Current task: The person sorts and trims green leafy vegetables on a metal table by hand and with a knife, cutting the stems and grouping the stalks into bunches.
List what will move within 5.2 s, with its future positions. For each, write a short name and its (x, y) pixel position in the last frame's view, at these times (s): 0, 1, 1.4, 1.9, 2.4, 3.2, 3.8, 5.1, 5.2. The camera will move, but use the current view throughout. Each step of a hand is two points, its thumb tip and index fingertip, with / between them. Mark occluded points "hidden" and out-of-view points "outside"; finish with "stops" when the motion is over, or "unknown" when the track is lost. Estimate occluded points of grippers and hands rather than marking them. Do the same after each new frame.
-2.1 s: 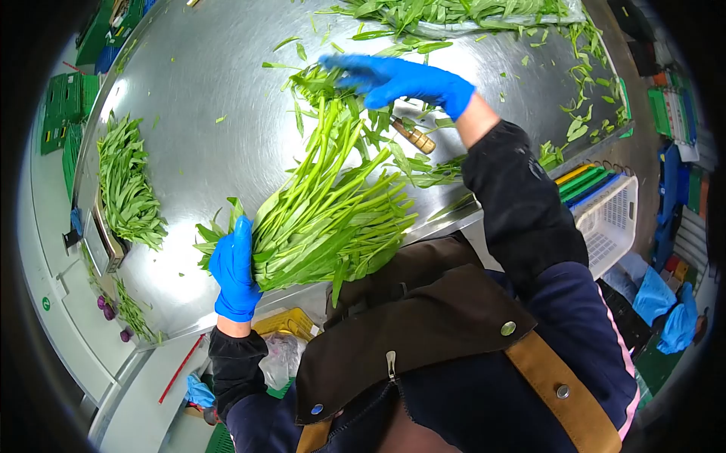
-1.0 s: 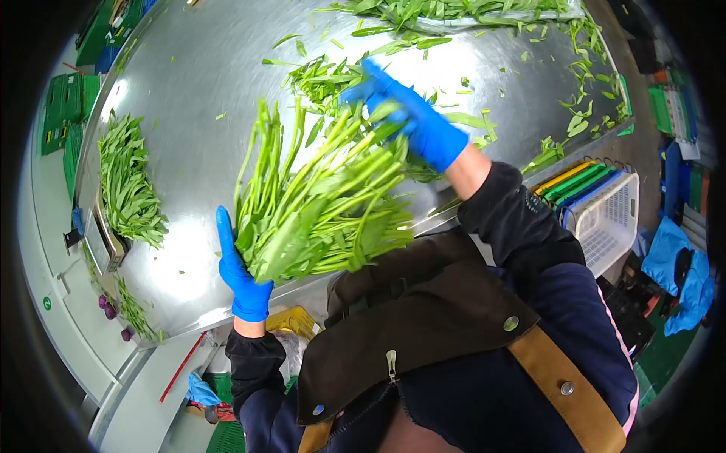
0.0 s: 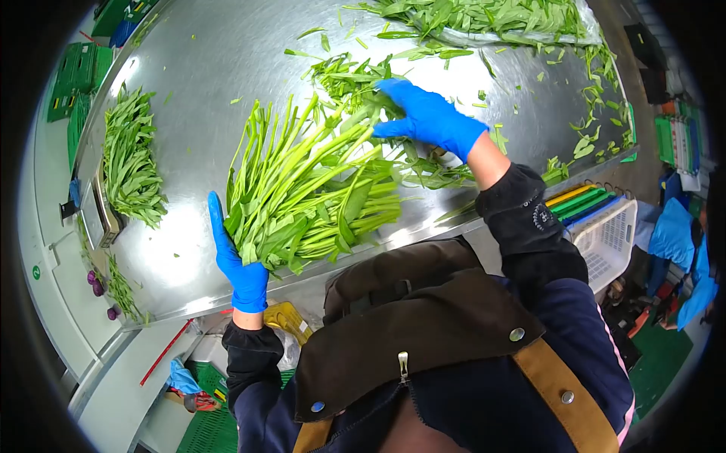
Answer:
bunch of water spinach: (301, 198) (313, 200) (293, 195) (296, 205) (275, 206) (249, 198) (256, 201) (282, 206) (282, 209)
left hand: (264, 228)/(212, 198) (278, 230)/(229, 191) (267, 233)/(221, 188) (263, 245)/(229, 191) (254, 251)/(231, 200) (242, 249)/(228, 220) (251, 254)/(244, 217) (269, 269)/(267, 224) (272, 276)/(269, 229)
right hand: (377, 125)/(379, 83) (403, 73)/(380, 84) (385, 88)/(375, 86) (350, 97)/(337, 81) (372, 128)/(371, 120) (394, 121)/(404, 96) (304, 125)/(311, 87) (321, 142)/(320, 123) (366, 73)/(363, 69)

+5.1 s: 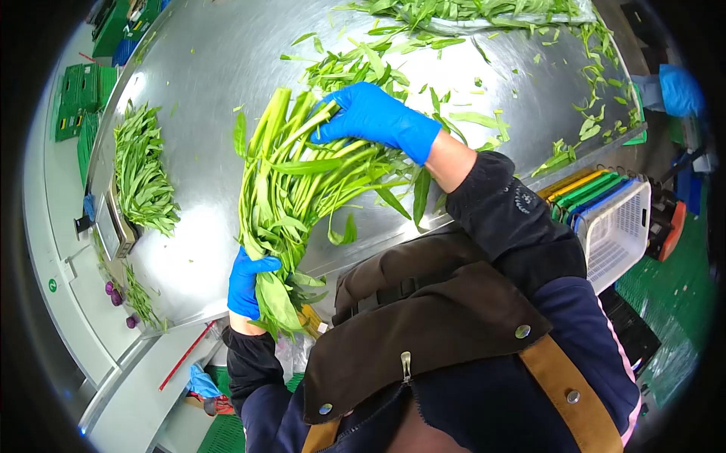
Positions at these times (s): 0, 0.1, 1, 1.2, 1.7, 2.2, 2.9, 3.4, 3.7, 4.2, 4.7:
bunch of water spinach: (284, 204) (284, 206) (304, 226) (297, 232) (308, 229) (301, 205) (305, 226) (316, 228) (320, 225) (331, 227) (309, 217)
left hand: (272, 265)/(270, 223) (275, 271)/(272, 227) (299, 284)/(292, 240) (297, 278)/(290, 235) (301, 282)/(293, 241) (277, 258)/(263, 221) (277, 266)/(267, 229) (289, 258)/(275, 225) (287, 255)/(271, 226) (299, 256)/(288, 226) (283, 247)/(246, 218)
right hand: (313, 139)/(314, 121) (353, 69)/(351, 66) (369, 79)/(370, 80) (312, 199)/(281, 177) (413, 64)/(403, 55) (411, 66)/(392, 76) (370, 143)/(362, 142) (333, 187)/(320, 184) (362, 109)/(351, 113) (316, 141)/(316, 136) (353, 159)/(371, 145)

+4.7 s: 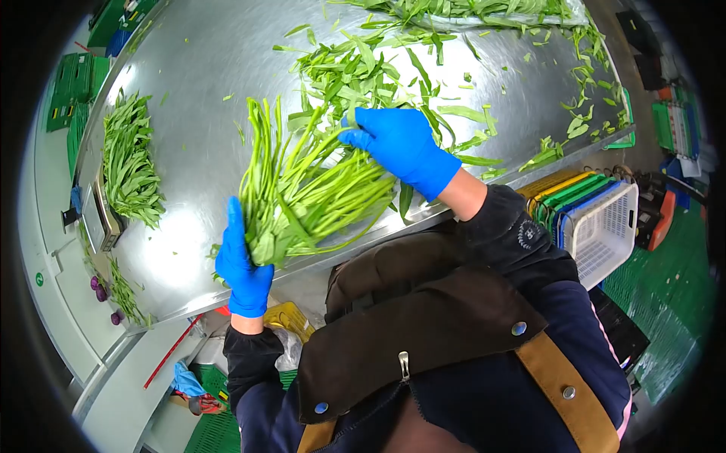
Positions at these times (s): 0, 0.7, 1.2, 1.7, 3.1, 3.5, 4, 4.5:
bunch of water spinach: (295, 202) (306, 207) (283, 205) (220, 222) (233, 230) (256, 225) (228, 230) (222, 228)
left hand: (268, 233)/(231, 199) (273, 241)/(230, 211) (261, 244)/(215, 213) (213, 267)/(187, 243) (231, 266)/(204, 241) (247, 265)/(226, 230) (228, 276)/(215, 246) (231, 277)/(224, 246)
right hand: (341, 144)/(359, 132) (364, 94)/(359, 115) (339, 139)/(328, 154) (321, 190)/(308, 155) (241, 225)/(249, 212) (316, 212)/(318, 214) (341, 118)/(340, 91) (258, 162)/(266, 147)

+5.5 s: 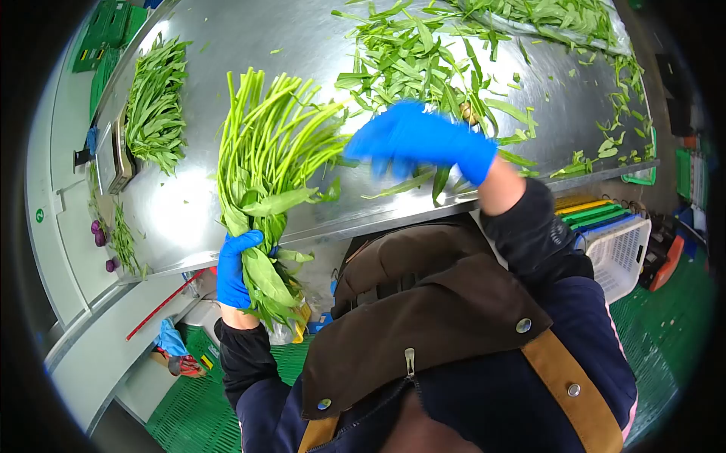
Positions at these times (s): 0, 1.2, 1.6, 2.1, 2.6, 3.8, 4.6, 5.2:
bunch of water spinach: (261, 187) (219, 209) (187, 215) (189, 180) (221, 138) (247, 160) (244, 169) (232, 172)
pile of loose leaf trimmings: (420, 70) (420, 70) (420, 70) (420, 70) (435, 83) (371, 77) stops
left hand: (257, 239)/(255, 209) (215, 268)/(221, 241) (194, 262)/(200, 239) (193, 239)/(203, 224) (224, 190)/(210, 164) (247, 133)/(217, 122) (292, 206)/(298, 192) (262, 187)/(253, 174)
right hand: (362, 147)/(359, 158) (269, 152)/(268, 151) (291, 137)/(288, 130) (324, 57)/(325, 33) (351, 98)/(356, 63) (274, 96)/(273, 87) (233, 127)/(235, 118) (257, 171)/(263, 159)

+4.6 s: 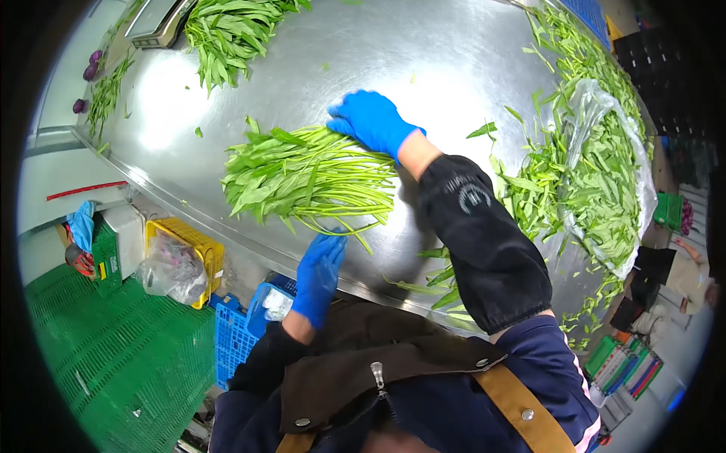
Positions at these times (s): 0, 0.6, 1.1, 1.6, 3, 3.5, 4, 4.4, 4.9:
bunch of water spinach: (304, 176) (317, 198) (351, 191) (349, 199) (363, 170) (358, 171) (332, 185) (252, 125) (327, 207)
left hand: (324, 247)/(332, 231) (341, 242)/(335, 216) (352, 259)/(357, 239) (314, 260)/(329, 244) (362, 226)/(370, 214) (366, 243)/(373, 223) (323, 245)/(340, 206) (254, 163)/(290, 132) (298, 294)/(314, 272)
right hand: (329, 127)/(333, 115) (353, 231)/(359, 214) (366, 250)/(364, 238) (391, 249)/(385, 249) (357, 245)/(374, 217) (414, 167)/(426, 133) (438, 181)/(455, 153) (393, 229)/(393, 198) (321, 289)/(253, 252)

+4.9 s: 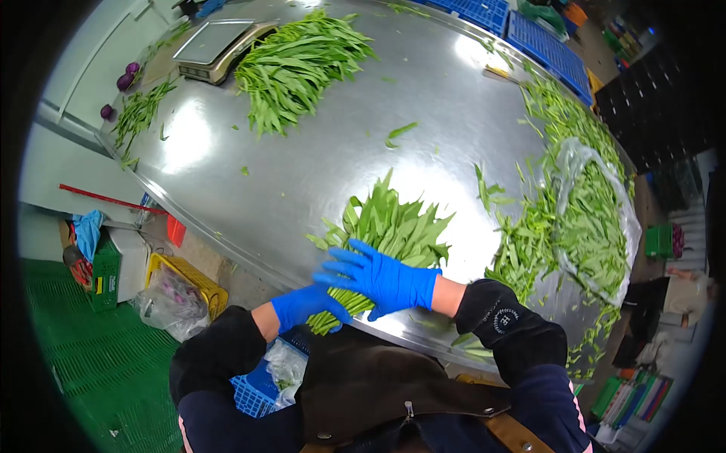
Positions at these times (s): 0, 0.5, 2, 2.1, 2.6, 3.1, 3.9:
bunch of water spinach: (380, 243) (283, 168) hidden hidden hidden hidden hidden
knife with wooden handle: (509, 308) (509, 308) (509, 308) (509, 308) (509, 308) (538, 313) (581, 320)
pile of loose leaf trimmings: (524, 243) (524, 243) (524, 243) (524, 243) (524, 243) (542, 291) (567, 317)
left hand: (346, 319)/(357, 303) (228, 212)/(231, 203) (251, 224)/(236, 199) (291, 240)/(277, 203) (452, 346)/(477, 305) (464, 344)/(484, 311) (503, 359)/(520, 338)
right hand: (369, 313)/(320, 272) (270, 173)/(257, 138) (436, 265)/(442, 241) (463, 273)/(467, 255) (528, 326)/(533, 319) (514, 309)/(523, 297) (582, 329)/(576, 325)

